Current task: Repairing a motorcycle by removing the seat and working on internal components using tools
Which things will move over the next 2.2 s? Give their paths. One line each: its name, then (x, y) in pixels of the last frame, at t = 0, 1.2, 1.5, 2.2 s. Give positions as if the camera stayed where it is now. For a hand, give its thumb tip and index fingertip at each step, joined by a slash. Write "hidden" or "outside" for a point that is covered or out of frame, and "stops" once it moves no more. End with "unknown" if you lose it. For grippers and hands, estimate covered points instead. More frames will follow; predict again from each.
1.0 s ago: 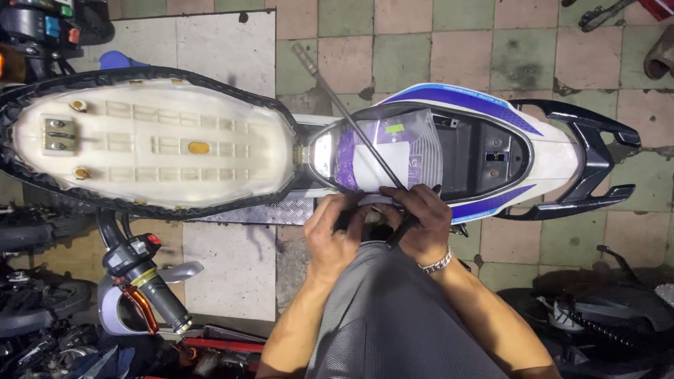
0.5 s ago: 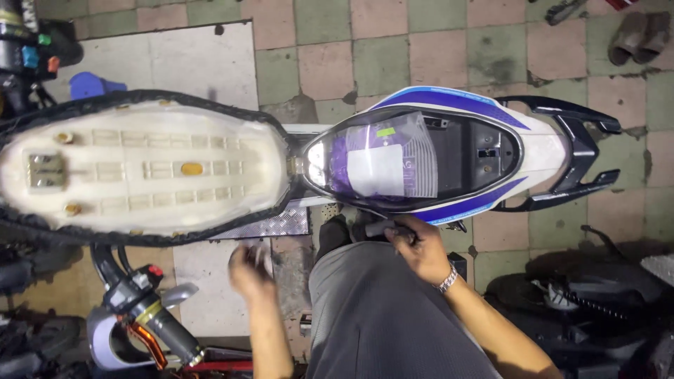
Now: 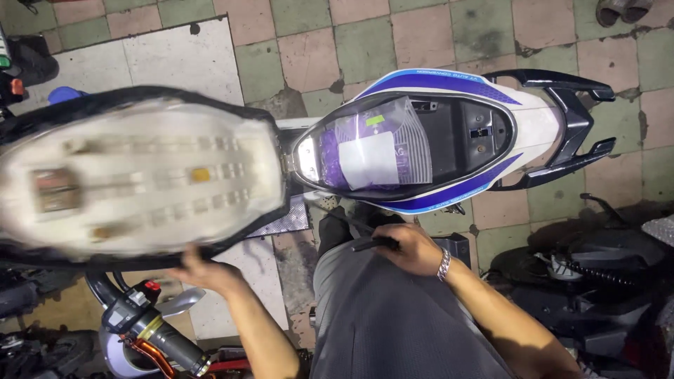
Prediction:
black T-handle socket wrench: (356, 225) (354, 241) (366, 241) (307, 281)
motorcycle seat with cream underside: (137, 179) (140, 189) (147, 199) (147, 199)
small white plastic piece: hidden (375, 261) (360, 262) (326, 290)
left hand: (194, 248)/(165, 260) (172, 240)/(129, 258) (262, 240)/(246, 249) (330, 297)/(318, 288)
right hand: (375, 249)/(372, 238) (379, 249)/(391, 259) (365, 252)/(372, 261) (327, 279)/(338, 278)

